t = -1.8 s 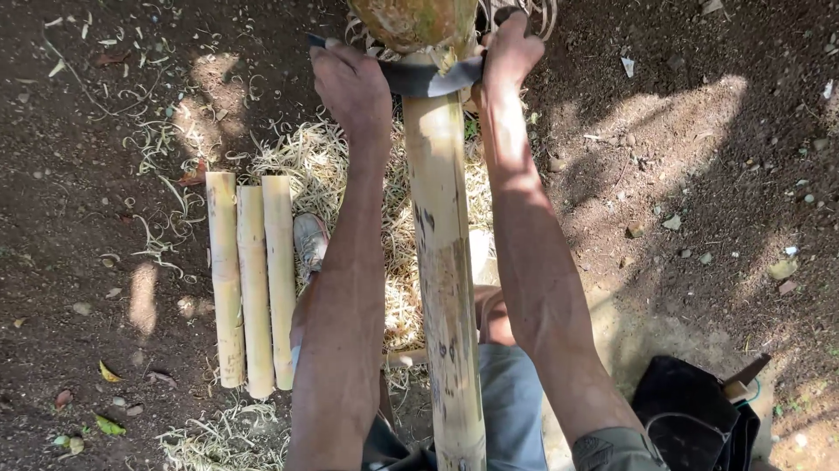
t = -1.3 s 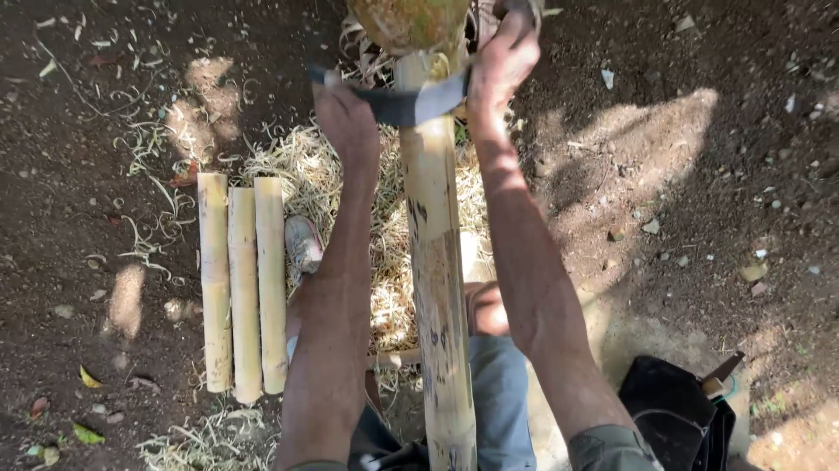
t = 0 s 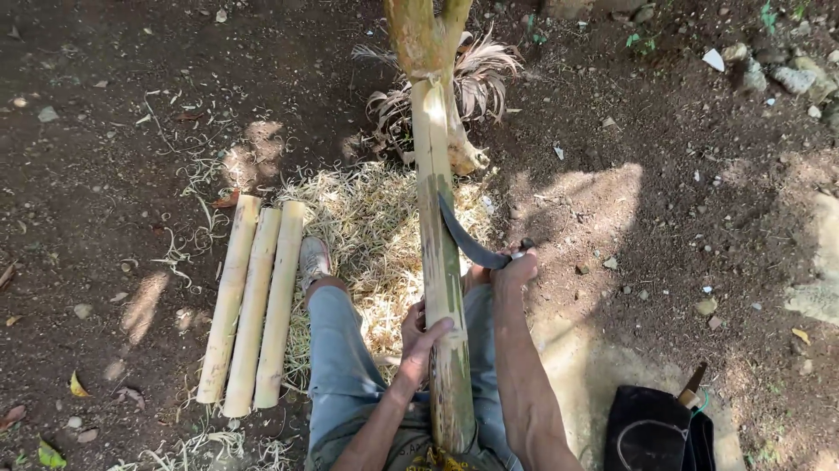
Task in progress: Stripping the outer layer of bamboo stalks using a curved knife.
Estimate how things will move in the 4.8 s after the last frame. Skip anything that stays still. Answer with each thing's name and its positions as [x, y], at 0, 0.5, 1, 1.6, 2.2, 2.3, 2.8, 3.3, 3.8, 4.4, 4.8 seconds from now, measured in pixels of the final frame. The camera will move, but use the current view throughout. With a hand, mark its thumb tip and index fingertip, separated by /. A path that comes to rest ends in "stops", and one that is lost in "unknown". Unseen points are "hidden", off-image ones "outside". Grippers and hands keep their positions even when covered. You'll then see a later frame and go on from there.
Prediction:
curved knife: [475, 251] [473, 259] [471, 263] [471, 264] [470, 264] [470, 265] [474, 269] [470, 282] [443, 182] [434, 139] [432, 140]
long partly peeled bamboo stalk: [439, 262] [441, 259] [438, 258] [440, 246] [443, 244] [444, 246] [444, 244] [444, 258] [430, 233] stops
left hand: [449, 322]/[439, 300] [456, 318]/[434, 298] [451, 337]/[443, 322] [457, 399]/[443, 344] [467, 393]/[460, 359] [467, 395]/[459, 363] [471, 387]/[454, 350] [462, 394]/[448, 350] [385, 153]/[399, 171] [372, 114]/[386, 126] [370, 112]/[383, 125]
right hand: [531, 246]/[524, 243] [533, 248]/[521, 244] [531, 243]/[519, 246] [532, 239]/[517, 239] [536, 240]/[519, 238] [535, 240]/[520, 237] [531, 233]/[519, 235] [524, 235]/[516, 243] [509, 151]/[501, 150] [489, 102]/[477, 112] [484, 110]/[479, 122]

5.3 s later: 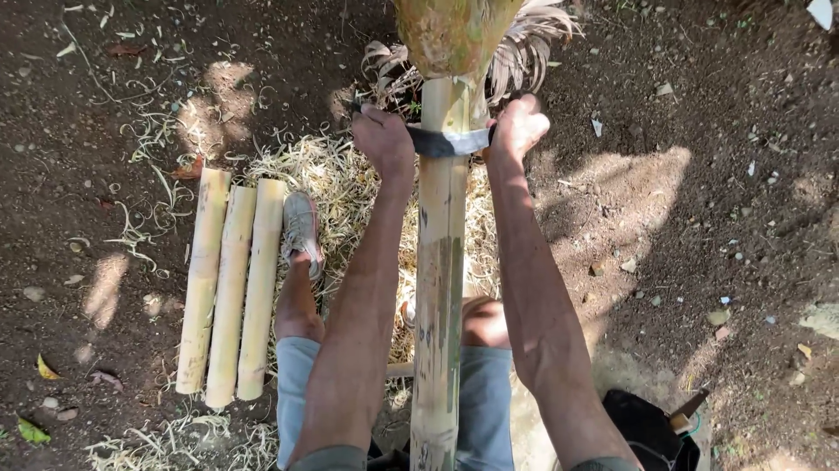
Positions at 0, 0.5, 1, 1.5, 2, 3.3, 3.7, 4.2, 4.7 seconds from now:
curved knife: [452, 144] [458, 125] [450, 124] [447, 160] [445, 145] [450, 126] [447, 152] [451, 124] [448, 155]
left hand: [370, 99]/[389, 113] [366, 81]/[392, 106] [369, 89]/[387, 107] [375, 116]/[389, 130] [367, 102]/[383, 116] [366, 86]/[389, 105] [364, 107]/[382, 124] [366, 80]/[383, 101] [365, 118]/[382, 137]
right hand: [531, 96]/[517, 107] [540, 71]/[520, 80] [528, 77]/[510, 85] [515, 126]/[503, 137] [518, 106]/[503, 117] [520, 80]/[507, 82] [520, 104]/[505, 111] [531, 70]/[515, 81] [529, 97]/[513, 105]

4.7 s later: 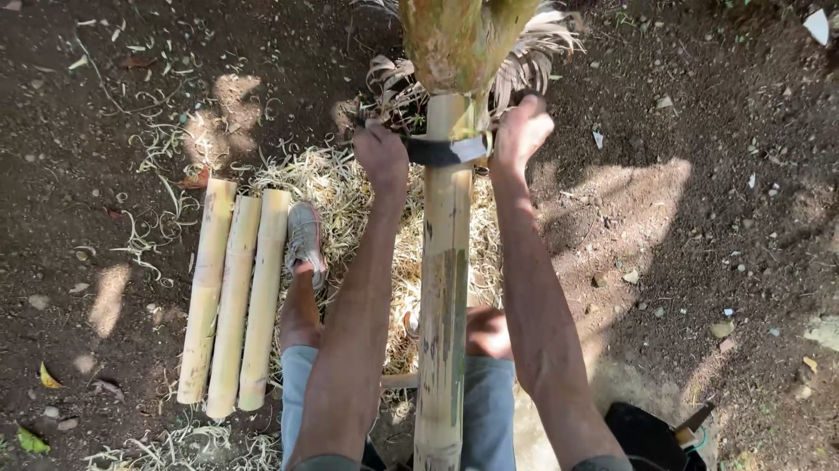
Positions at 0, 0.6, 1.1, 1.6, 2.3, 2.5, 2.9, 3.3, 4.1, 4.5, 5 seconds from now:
curved knife: [452, 152] [453, 144] [459, 111] [454, 194] [497, 294] [498, 297] [493, 293] [494, 274] [470, 193] [468, 157] [465, 173]
long partly peeled bamboo stalk: [444, 298] [444, 298] [444, 298] [444, 298] [455, 421] [455, 432] [456, 414] [455, 400] [453, 335] stops
left hand: [372, 115]/[389, 134] [374, 114]/[392, 129] [369, 65]/[385, 82] [392, 162]/[399, 171] [470, 457]/[437, 403] [465, 466]/[435, 407] [467, 469]/[439, 408] [448, 418]/[431, 377] [385, 159]/[408, 175] [384, 123]/[404, 137] [381, 139]/[403, 153]
right hand: [531, 96]/[516, 105] [535, 88]/[523, 99] [539, 61]/[517, 69] [532, 144]/[510, 150] [542, 292]/[536, 282] [547, 298]/[539, 289] [546, 288]/[536, 288] [550, 280]/[547, 270] [560, 134]/[542, 142] [557, 101]/[539, 118] [549, 113]/[540, 124]

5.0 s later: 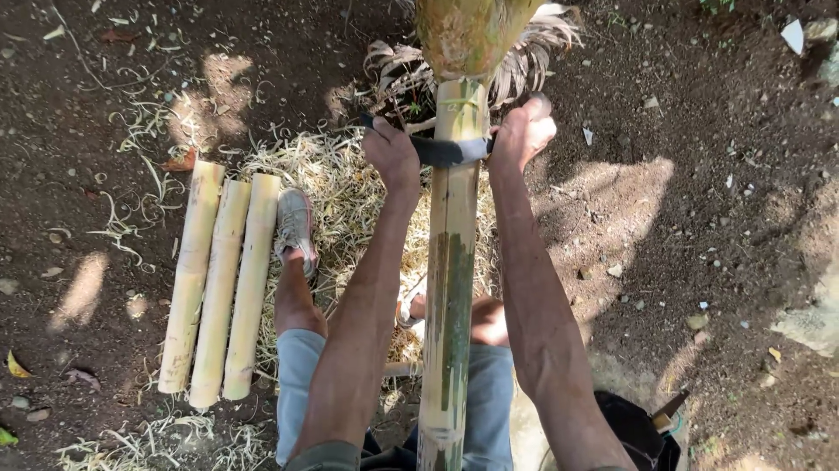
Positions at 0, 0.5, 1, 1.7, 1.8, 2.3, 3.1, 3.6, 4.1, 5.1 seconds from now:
curved knife: [459, 152] [464, 140] [469, 117] [461, 152] [463, 149] [462, 145] [466, 121] [463, 157] [465, 142] [460, 127]
left hand: [380, 114]/[401, 129] [386, 105]/[404, 119] [389, 81]/[408, 95] [384, 122]/[402, 135] [383, 122]/[402, 136] [386, 116]/[403, 131] [391, 85]/[406, 105] [386, 132]/[403, 145] [387, 117]/[403, 136] [385, 73]/[396, 86]
right hand: [539, 98]/[529, 109] [545, 90]/[530, 104] [553, 63]/[530, 68] [535, 94]/[533, 109] [538, 95]/[531, 110] [544, 85]/[538, 102] [548, 65]/[532, 88] [541, 95]/[537, 100] [546, 80]/[536, 92] [542, 88]/[523, 102]

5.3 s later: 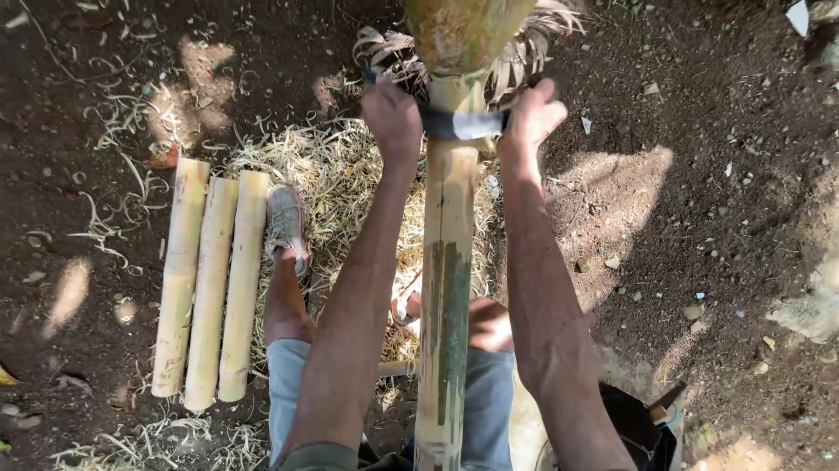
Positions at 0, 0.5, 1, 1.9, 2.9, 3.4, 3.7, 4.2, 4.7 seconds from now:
curved knife: [463, 126] [466, 132] [472, 115] [460, 137] [469, 122] [482, 241] [494, 275] [479, 275] [482, 274]
long partly peeled bamboo stalk: [447, 290] [447, 290] [447, 290] [447, 290] [447, 290] [447, 290] [441, 325] [457, 355] [450, 343]
left hand: [391, 76]/[402, 83] [391, 82]/[407, 102] [392, 65]/[408, 84] [395, 80]/[407, 100] [398, 70]/[410, 92] [419, 252]/[406, 244] [463, 351]/[424, 319] [480, 386]/[449, 353] [471, 435]/[450, 401]
right hand: [548, 86]/[534, 97] [542, 95]/[527, 104] [543, 68]/[536, 78] [534, 106]/[518, 120] [548, 78]/[534, 88] [524, 236]/[532, 222] [543, 289]/[543, 280] [517, 271]/[525, 270] [529, 271]/[541, 274]

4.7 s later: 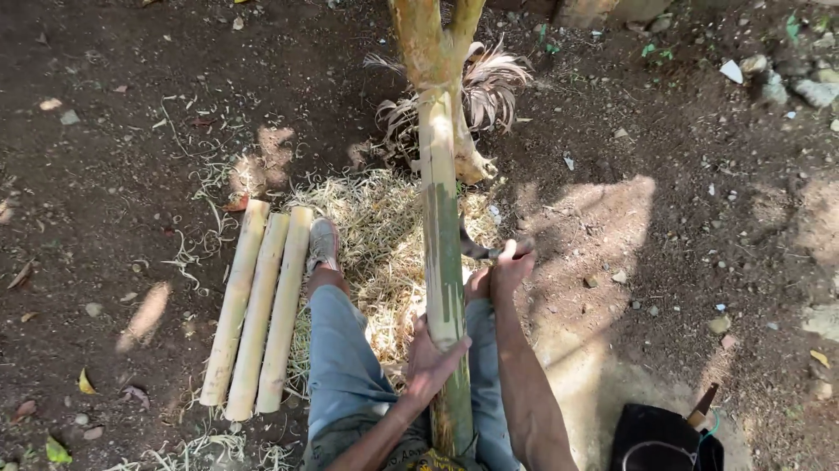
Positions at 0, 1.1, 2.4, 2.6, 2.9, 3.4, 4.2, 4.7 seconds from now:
curved knife: [475, 250] [482, 262] [457, 156] [454, 148] [452, 132] [453, 133] [455, 104] [449, 123]
long partly peeled bamboo stalk: [443, 268] [449, 278] [456, 236] stops
left hand: [468, 342]/[449, 327] [463, 348]/[457, 330] [394, 126]/[407, 140] [389, 119]/[405, 134] [390, 107]/[403, 121] [395, 112]/[403, 118] [405, 87]/[405, 90] [387, 93]/[399, 106]
right hand: [512, 240]/[523, 244] [518, 250]/[526, 248] [516, 109]/[515, 112] [513, 94]/[508, 105] [508, 83]/[501, 99] [509, 93]/[501, 104] [504, 55]/[497, 62] [497, 88]/[491, 96]

